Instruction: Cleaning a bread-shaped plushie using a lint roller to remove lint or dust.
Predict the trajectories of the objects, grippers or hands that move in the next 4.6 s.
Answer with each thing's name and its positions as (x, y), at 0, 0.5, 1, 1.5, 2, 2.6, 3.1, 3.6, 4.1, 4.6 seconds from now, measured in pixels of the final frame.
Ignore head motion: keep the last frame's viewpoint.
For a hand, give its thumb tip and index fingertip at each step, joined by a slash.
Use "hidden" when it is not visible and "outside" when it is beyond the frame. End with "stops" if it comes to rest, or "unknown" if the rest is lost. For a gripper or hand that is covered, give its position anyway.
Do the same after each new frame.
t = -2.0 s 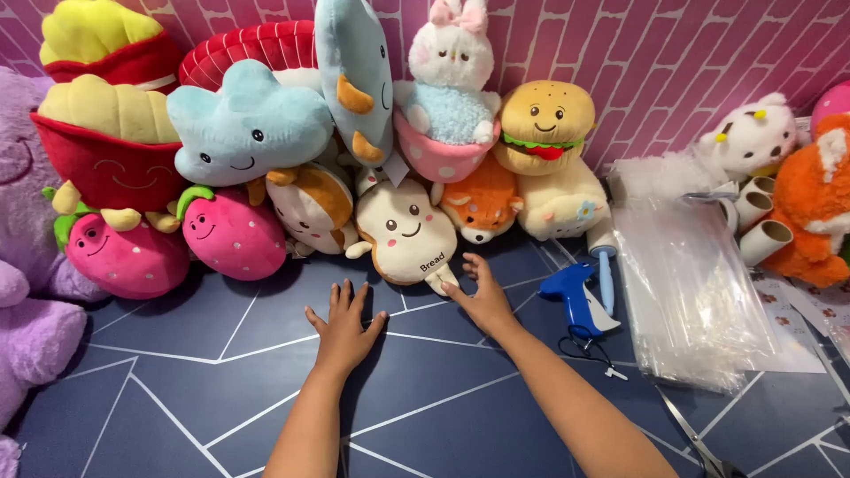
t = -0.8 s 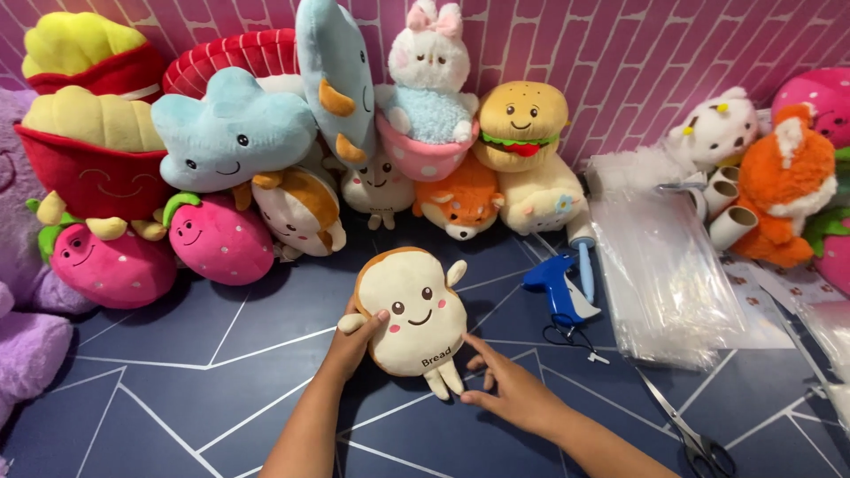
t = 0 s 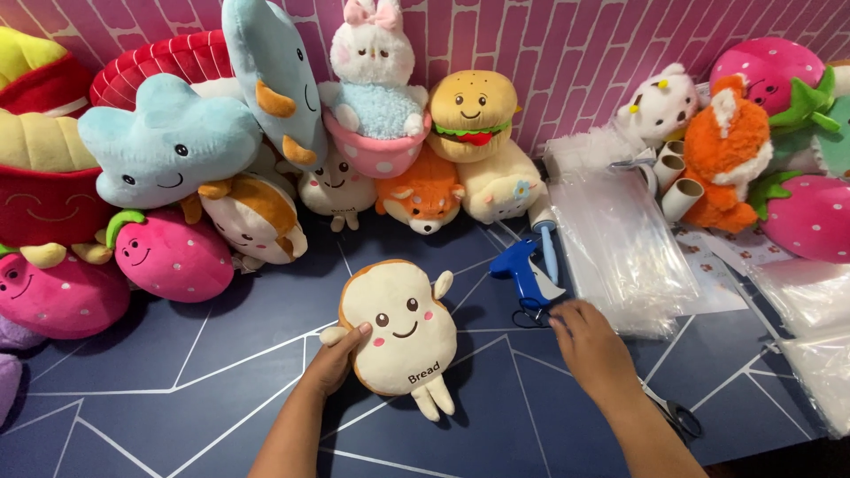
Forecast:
bread slice plushie: (398, 328) (399, 328) (398, 328) (398, 325) (389, 322) (394, 337) (399, 345) (413, 357) stops
lint roller with blue handle: (543, 226) (542, 222) (556, 225) (487, 242) (409, 368) (424, 338) (421, 365) (414, 366) (411, 352) (420, 328)
left hand: (368, 326)/(378, 311) (369, 324)/(378, 310) (368, 324)/(380, 312) (365, 320)/(369, 302) (347, 311)/(374, 309) (355, 314)/(372, 309) (353, 304)/(368, 284) (363, 316)/(389, 318) (370, 318)/(384, 293) (368, 321)/(385, 291)
right hand: (552, 325)/(551, 313) (538, 258)/(549, 232) (560, 234)/(570, 225) (526, 284)/(525, 248) (443, 372)/(450, 354) (459, 351)/(465, 334) (461, 369)/(469, 348) (460, 374)/(466, 351) (459, 365)/(463, 340) (461, 349)/(471, 329)

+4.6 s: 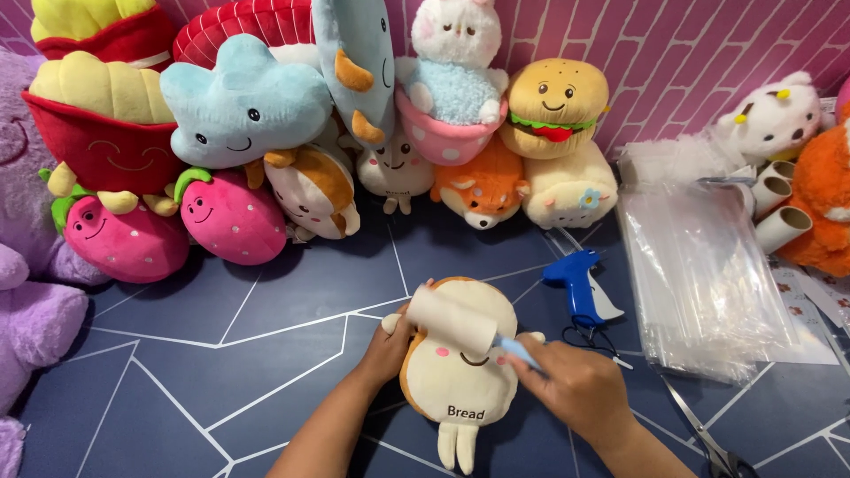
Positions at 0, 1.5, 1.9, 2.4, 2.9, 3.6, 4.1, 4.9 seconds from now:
bread slice plushie: (458, 352) (452, 346) (447, 335) (426, 312) (422, 312) (434, 336) (447, 336) (452, 340)
lint roller with blue handle: (473, 331) (473, 399) (481, 367) (474, 350) (483, 327) (519, 301) (513, 305) (486, 359)
left hand: (413, 311)/(433, 282) (405, 300)/(425, 279) (401, 290)/(421, 276) (364, 279)/(381, 268) (361, 278)/(380, 268) (382, 285)/(401, 276) (406, 303)/(413, 275) (414, 306)/(419, 278)
right hand: (509, 358)/(522, 338) (512, 397)/(524, 375) (516, 373)/(526, 360) (500, 360)/(516, 354) (510, 343)/(515, 348) (545, 323)/(552, 327) (541, 327)/(552, 334) (522, 371)/(537, 349)

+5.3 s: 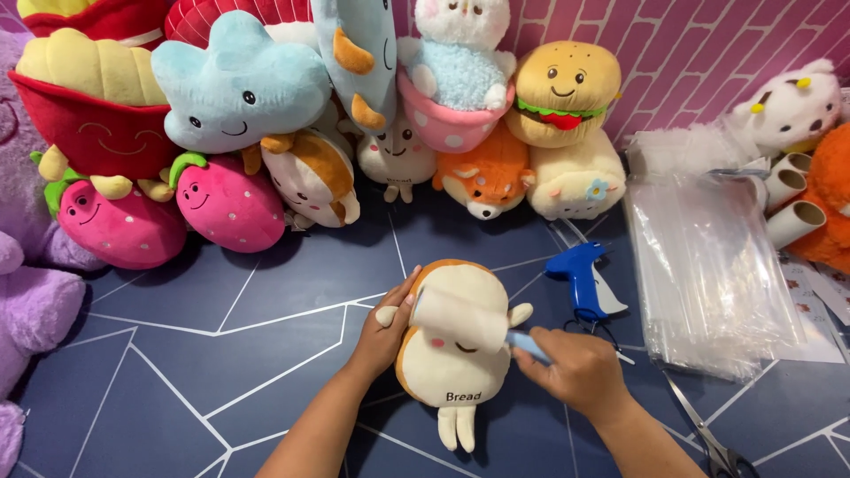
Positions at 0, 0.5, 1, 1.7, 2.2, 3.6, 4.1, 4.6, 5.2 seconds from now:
bread slice plushie: (454, 332) (447, 320) (448, 322) (451, 321) (446, 316) (431, 317) (447, 323) (453, 328) (457, 327)
lint roller with blue handle: (481, 328) (470, 331) (463, 347) (451, 385) (463, 367) (502, 289) (509, 294) (500, 307) (485, 301)
left hand: (412, 297)/(418, 269) (399, 286)/(405, 260) (401, 291)/(406, 261) (402, 289)/(407, 264) (390, 284)/(405, 267) (379, 277)/(396, 271) (395, 285)/(408, 264) (405, 293)/(413, 265) (408, 296)/(414, 267)
right hand: (518, 350)/(533, 341) (508, 352)/(524, 341) (503, 363)/(527, 356) (494, 394)/(520, 380) (503, 371)/(522, 359) (524, 317)/(536, 328) (537, 319)/(551, 327) (534, 328)/(554, 334) (518, 331)/(548, 341)

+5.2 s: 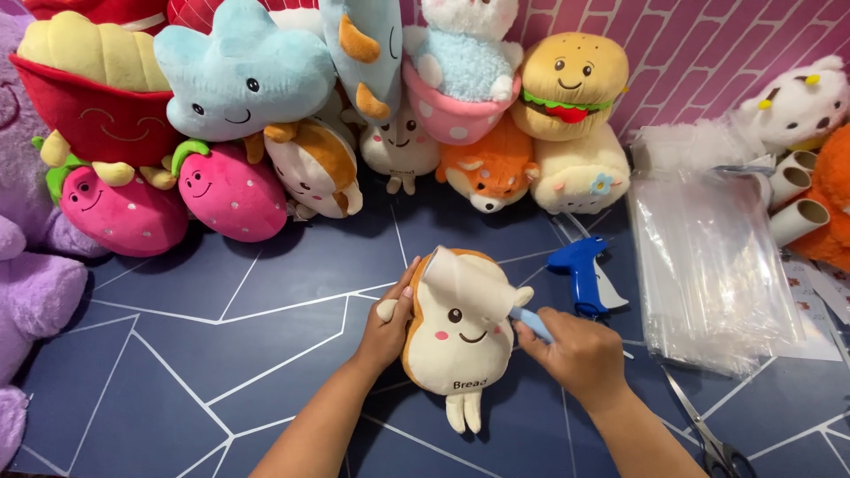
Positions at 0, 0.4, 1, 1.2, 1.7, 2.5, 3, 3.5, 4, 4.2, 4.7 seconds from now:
bread slice plushie: (458, 320) (449, 312) (438, 302) (437, 297) (428, 295) (426, 302) (434, 310) (447, 320) (454, 324) (450, 321) (448, 317)
lint roller with blue handle: (487, 295) (445, 394) (463, 378) (471, 348) (466, 368) (484, 311) (492, 314) (513, 289) (496, 289) (459, 338) (450, 350)
left hand: (410, 288)/(417, 259) (397, 276)/(409, 254) (381, 270)/(395, 259) (378, 268)/(388, 252) (370, 271)/(380, 256) (371, 271)/(381, 264) (381, 267)/(392, 252) (399, 285)/(412, 253) (409, 287)/(416, 255) (405, 285)/(415, 254) (400, 278)/(409, 252)
right hand: (520, 325)/(548, 335) (484, 392)/(513, 377) (497, 375)/(523, 361) (501, 351)/(518, 342) (495, 364)/(514, 353) (510, 324)/(521, 329) (518, 329)/(535, 329) (539, 319)/(553, 321) (528, 319)/(548, 330) (495, 354)/(522, 352) (486, 362)/(509, 359)

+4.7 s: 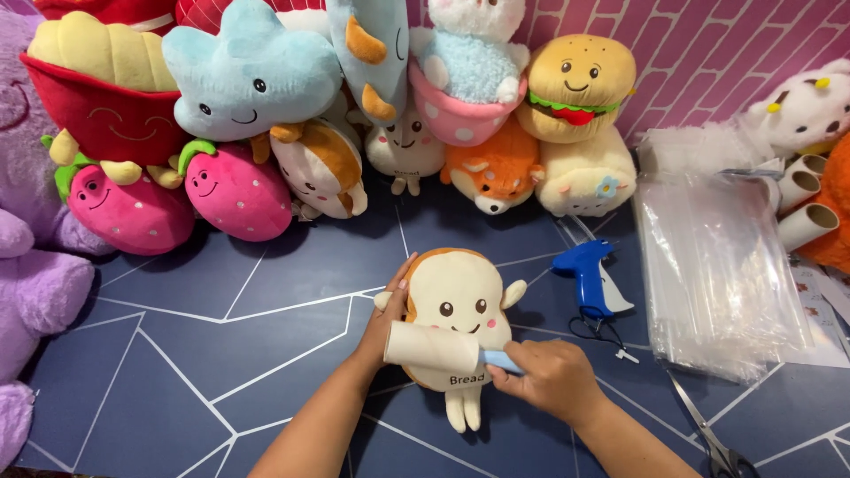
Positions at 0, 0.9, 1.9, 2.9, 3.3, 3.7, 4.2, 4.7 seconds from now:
bread slice plushie: (453, 319) (436, 303) (461, 308) (445, 335) (444, 331) (433, 313) stops
lint roller with blue handle: (454, 352) (484, 348) (546, 269) (477, 377) (480, 344) (505, 280) (495, 309) (497, 320)
left hand: (405, 279)/(414, 253) (376, 270)/(389, 255) (401, 277)/(384, 274) (401, 297)/(421, 270) (397, 294)/(412, 262) (386, 286)/(399, 253) (384, 282)/(398, 250) (384, 287)/(402, 257)
right hand: (490, 364)/(513, 361) (511, 353)/(529, 343) (514, 342)/(513, 313) (510, 373)/(524, 354) (509, 354)/(523, 338) (530, 311)/(543, 312) (522, 327)/(536, 325) (527, 334)/(541, 337)

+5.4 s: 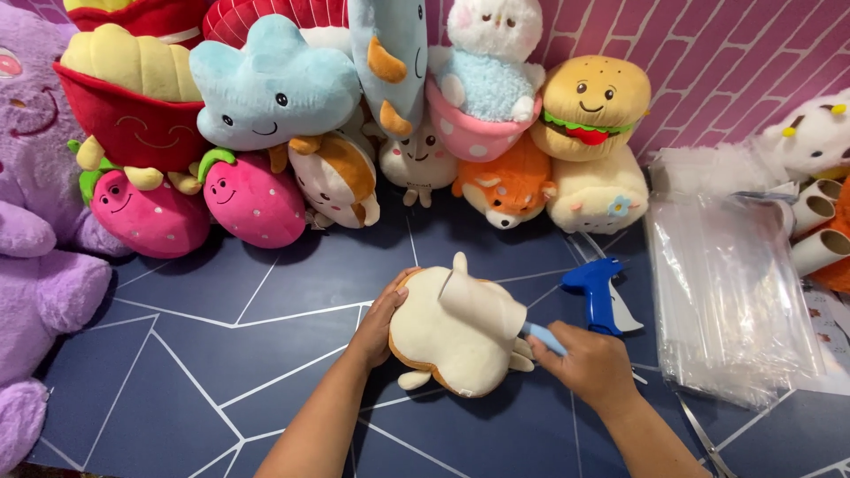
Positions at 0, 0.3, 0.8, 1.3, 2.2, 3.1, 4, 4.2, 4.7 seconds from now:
bread slice plushie: (452, 331) (455, 334) (450, 329) (455, 328) (468, 336) (454, 313) (464, 322) (465, 323) (467, 308)
lint roller with blue handle: (501, 315) (482, 313) (447, 324) (442, 327) (475, 364) (539, 295) (522, 314) (527, 315) (557, 285)
left hand: (405, 289)/(422, 271) (402, 285)/(418, 271) (388, 280)/(406, 271) (397, 286)/(412, 276) (426, 304)/(425, 289) (407, 298)/(412, 273) (426, 317)/(425, 278) (431, 321)/(428, 280) (441, 346)/(442, 325)
right hand: (533, 341)/(560, 354) (514, 336)/(540, 337) (484, 344)/(513, 338) (479, 345)/(515, 352) (512, 380)/(534, 380) (563, 329)/(578, 343) (552, 340)/(576, 351) (558, 341)/(578, 351) (578, 322)/(587, 343)

